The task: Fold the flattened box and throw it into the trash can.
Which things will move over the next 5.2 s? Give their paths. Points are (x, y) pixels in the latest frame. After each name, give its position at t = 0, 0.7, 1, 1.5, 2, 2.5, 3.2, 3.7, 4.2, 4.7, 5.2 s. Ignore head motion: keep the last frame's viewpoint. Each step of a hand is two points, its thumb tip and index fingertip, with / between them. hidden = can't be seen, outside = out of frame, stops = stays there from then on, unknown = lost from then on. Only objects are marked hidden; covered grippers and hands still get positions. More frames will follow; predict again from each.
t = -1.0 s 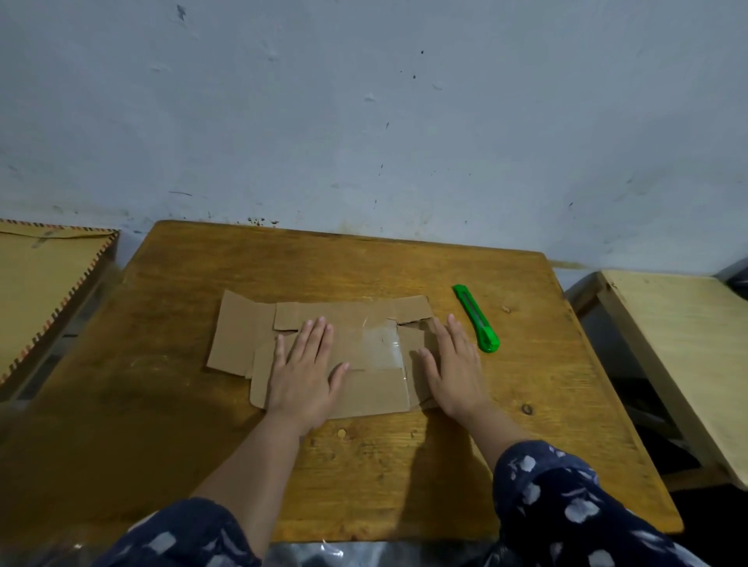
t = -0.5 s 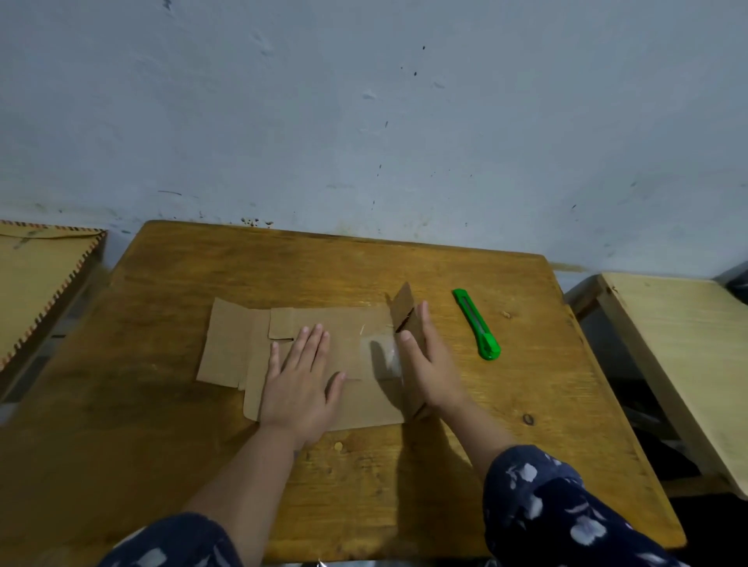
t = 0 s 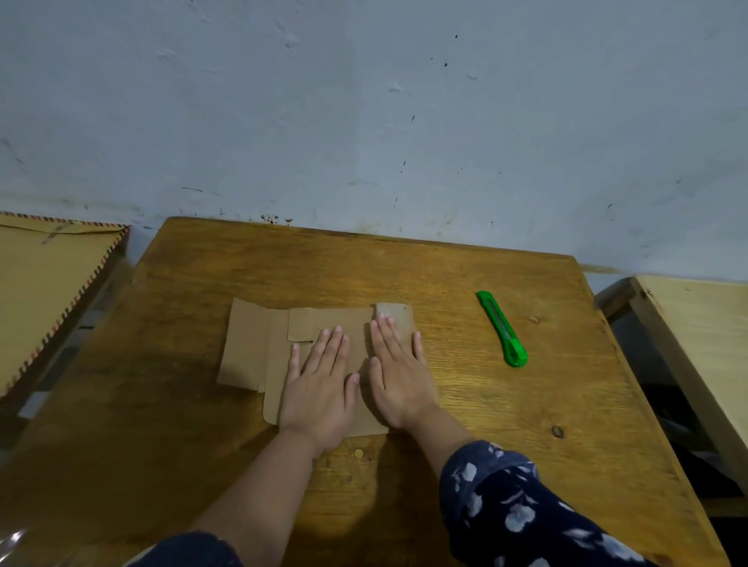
flattened brown cardboard box: (348, 368) (343, 338) (343, 338) (345, 340) (349, 339) (369, 336) (362, 327) (363, 331) (365, 331) (361, 334) (378, 352)
left hand: (357, 372)/(346, 330) (348, 333)/(341, 302) (271, 336)/(261, 300) (248, 330)/(240, 315) (270, 312)/(277, 310) (323, 312)/(317, 291) (339, 316)/(323, 285) (369, 336)/(348, 305) (366, 341)/(350, 312) (366, 342)/(350, 308) (366, 355)/(350, 322)
right hand: (374, 357)/(374, 318) (368, 325)/(367, 292) (384, 313)/(389, 274) (409, 306)/(414, 276) (392, 314)/(411, 273) (403, 305)/(412, 273) (367, 343)/(401, 275) (386, 313)/(395, 282) (377, 332)/(376, 295) (403, 321)/(413, 303) (398, 329)/(405, 301)

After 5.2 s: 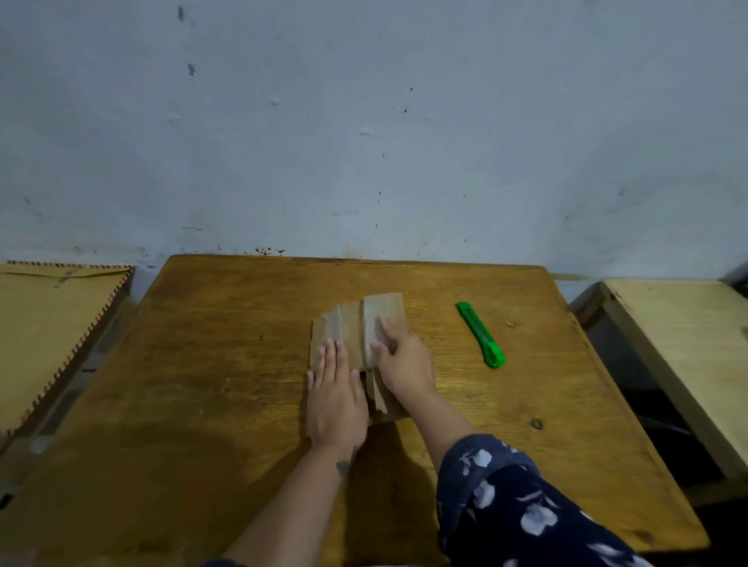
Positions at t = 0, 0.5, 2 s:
flattened brown cardboard box: (363, 360) (680, 561) outside
left hand: (353, 363)/(337, 335) (628, 534)/(576, 471) outside
right hand: (380, 337)/(385, 312) (737, 556)/(735, 497) outside

